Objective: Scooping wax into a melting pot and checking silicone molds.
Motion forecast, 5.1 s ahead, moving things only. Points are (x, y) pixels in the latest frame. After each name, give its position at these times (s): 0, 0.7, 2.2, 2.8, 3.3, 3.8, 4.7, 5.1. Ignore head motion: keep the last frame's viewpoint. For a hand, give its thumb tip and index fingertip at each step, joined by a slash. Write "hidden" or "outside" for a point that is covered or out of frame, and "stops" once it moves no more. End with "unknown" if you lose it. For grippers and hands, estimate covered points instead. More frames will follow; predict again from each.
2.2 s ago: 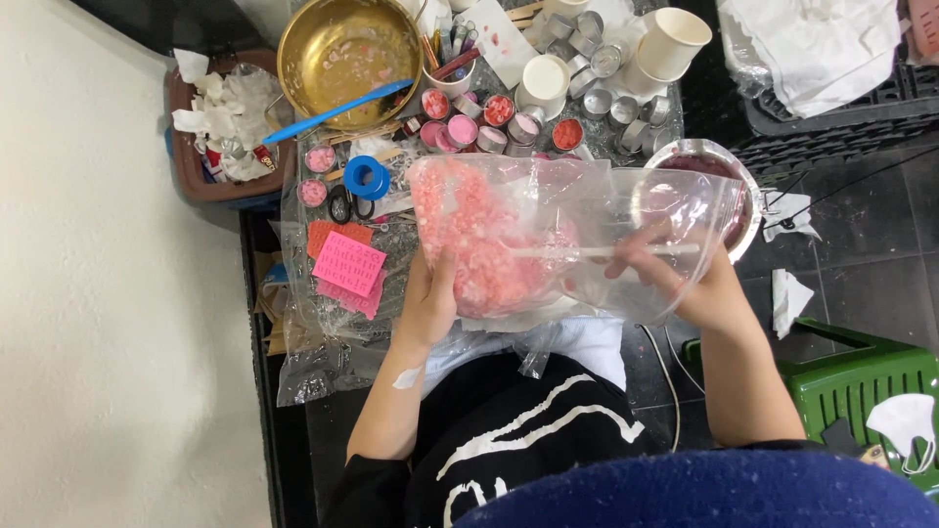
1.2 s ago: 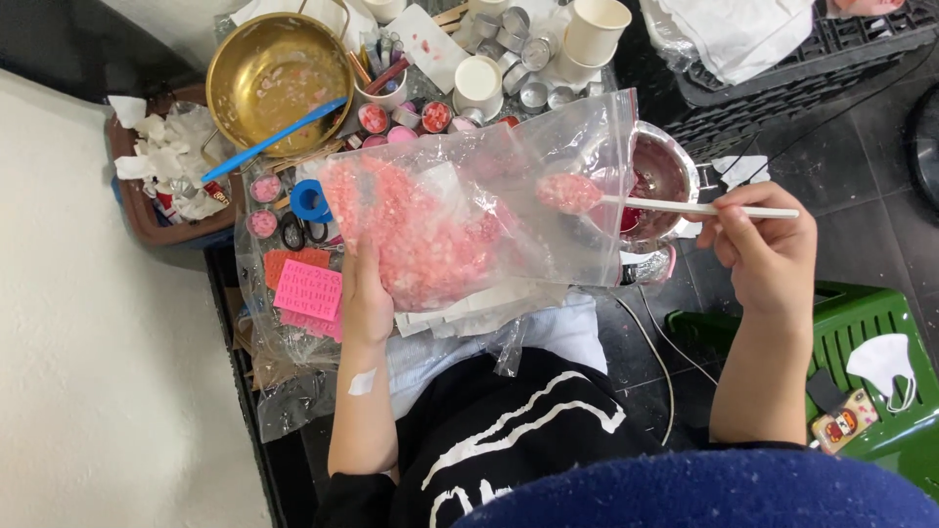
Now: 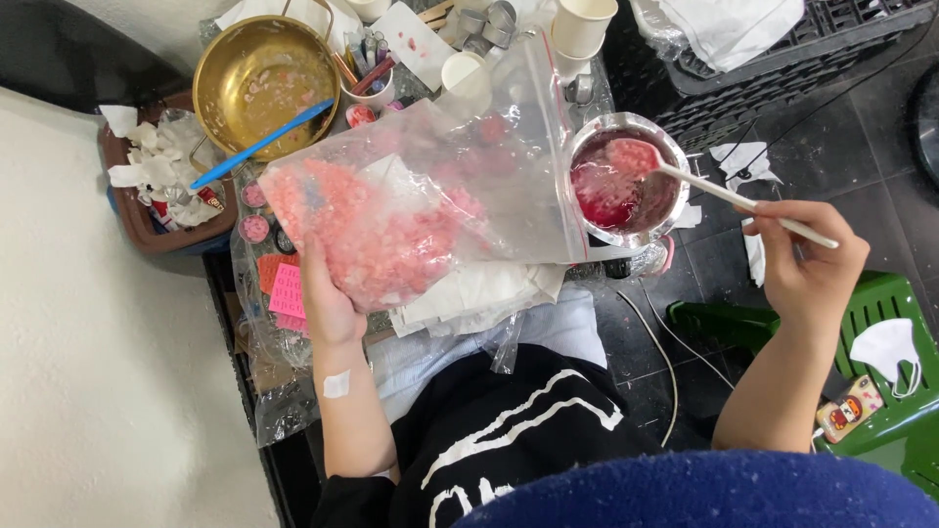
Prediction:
clear zip bag of pink wax: (437, 186) (422, 190) (486, 232) (490, 235) (482, 233) (463, 216) (447, 209) (470, 218)
long white plastic spoon: (722, 192) (747, 192) (560, 255) (558, 233) (593, 205) (679, 198) (742, 191) (634, 241)
left hand: (306, 238)/(323, 205) (292, 247)/(309, 210) (355, 247)/(366, 215) (438, 316)/(403, 231) (422, 303)/(389, 232) (405, 283)/(371, 222) (389, 277)/(355, 222) (410, 280)/(383, 224)
right hand: (765, 215)/(763, 213) (793, 221)/(795, 219) (610, 254)/(603, 254) (610, 213)/(594, 218) (651, 198)/(641, 199) (748, 200)/(740, 213) (790, 222)/(779, 210) (696, 252)/(673, 249)

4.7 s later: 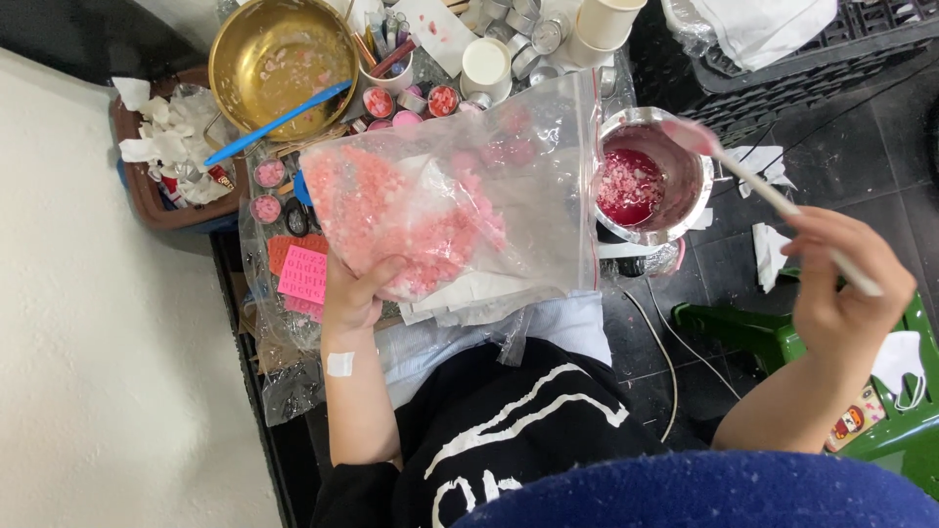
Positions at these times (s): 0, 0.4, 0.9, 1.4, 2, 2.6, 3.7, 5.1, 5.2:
clear zip bag of pink wax: (462, 198) (486, 208) (519, 224) (501, 222) (471, 204) (460, 200) (483, 230) (458, 223) (461, 223)
long white plastic spoon: (766, 194) (650, 239) (552, 242) (592, 221) (702, 206) (742, 201) (598, 245) (600, 245) (608, 241)
left hand: (401, 264)/(368, 207) (422, 268)/(397, 210) (463, 284)/(438, 221) (438, 278)/(413, 217) (411, 265)/(382, 209) (399, 261)/(372, 215) (402, 282)/(389, 217) (378, 270)/(358, 217) (382, 271)/(359, 214)
right hand: (813, 227)/(802, 214) (714, 254)/(690, 249) (606, 247)/(584, 246) (657, 213)/(635, 216) (772, 212)/(746, 219) (788, 234)/(768, 229) (654, 277)/(624, 268) (661, 236)/(640, 244) (670, 235)/(645, 241)

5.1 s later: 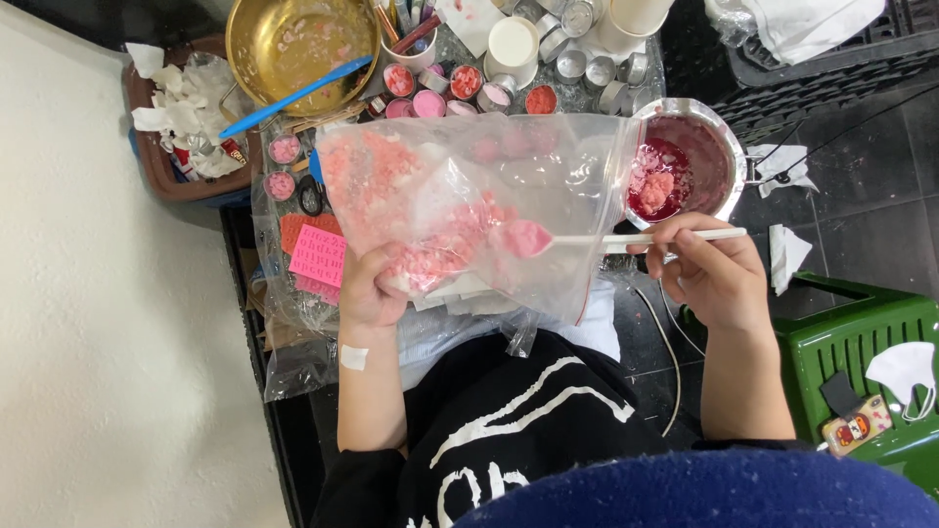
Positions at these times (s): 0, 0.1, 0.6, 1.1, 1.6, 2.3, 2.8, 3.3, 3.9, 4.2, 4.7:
clear zip bag of pink wax: (477, 208) (480, 208) (459, 187) (456, 183) (476, 202) (473, 213) (474, 209) (469, 187) (431, 173) (403, 172) (405, 178)
long white plastic spoon: (624, 239) (631, 235) (721, 216) (763, 206) (649, 224) (600, 265) (609, 249) (690, 230) (784, 204) (803, 220) (795, 220)
left hand: (393, 252)/(375, 196) (397, 253)/(376, 193) (384, 237)/(365, 184) (383, 232)/(366, 180) (395, 242)/(385, 187) (387, 233)/(403, 220) (388, 238)/(392, 195) (380, 224)/(403, 214) (344, 220)/(346, 179) (320, 227)/(303, 156) (318, 246)/(317, 167)
right hand: (688, 233)/(665, 240) (697, 232)/(671, 237) (791, 230)/(764, 235) (794, 237)/(781, 231) (713, 257)/(695, 253) (663, 267)/(639, 277) (670, 247)/(650, 256) (762, 242)/(736, 249) (812, 249)/(795, 239) (847, 246)/(822, 245) (868, 258)/(825, 248)

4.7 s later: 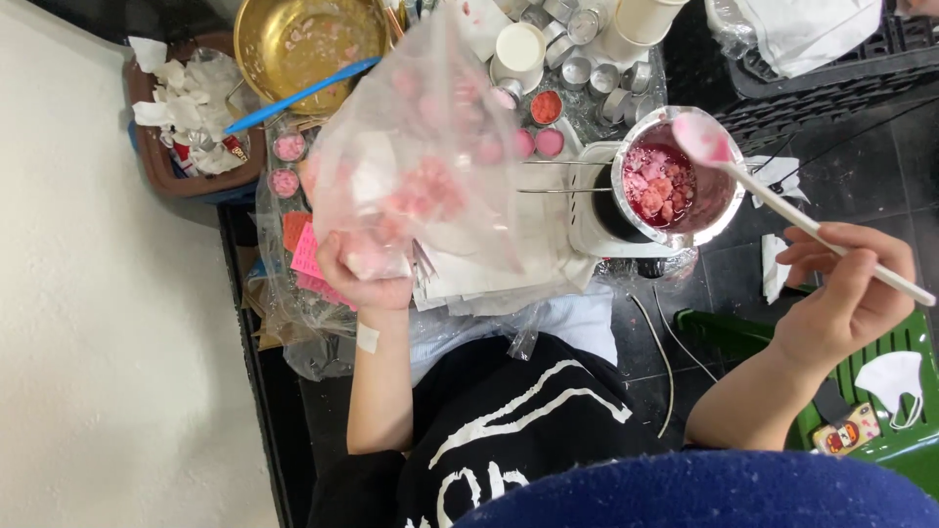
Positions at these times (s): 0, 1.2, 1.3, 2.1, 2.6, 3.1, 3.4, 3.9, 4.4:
clear zip bag of pink wax: (414, 169) (494, 213) (498, 213) (487, 201) (494, 182) (510, 170) (501, 165) (472, 147) (382, 154)
long white plastic spoon: (800, 219) (639, 248) (605, 252) (614, 230) (693, 219) (759, 224) (788, 228) (792, 223) (771, 217)
left hand: (326, 234)/(325, 155) (365, 255)/(410, 202) (367, 257)/(407, 202) (362, 245)/(405, 198) (370, 216)/(412, 171) (389, 202)/(429, 177) (385, 197)/(424, 175) (354, 195)/(376, 144) (256, 229)/(304, 147)
right hand: (872, 256)/(828, 247) (699, 275)/(688, 271) (648, 274)/(644, 272) (678, 232)/(661, 230) (768, 230)/(748, 232) (836, 238)/(807, 249) (868, 246)/(838, 257) (829, 257)/(817, 258) (853, 246)/(822, 241)

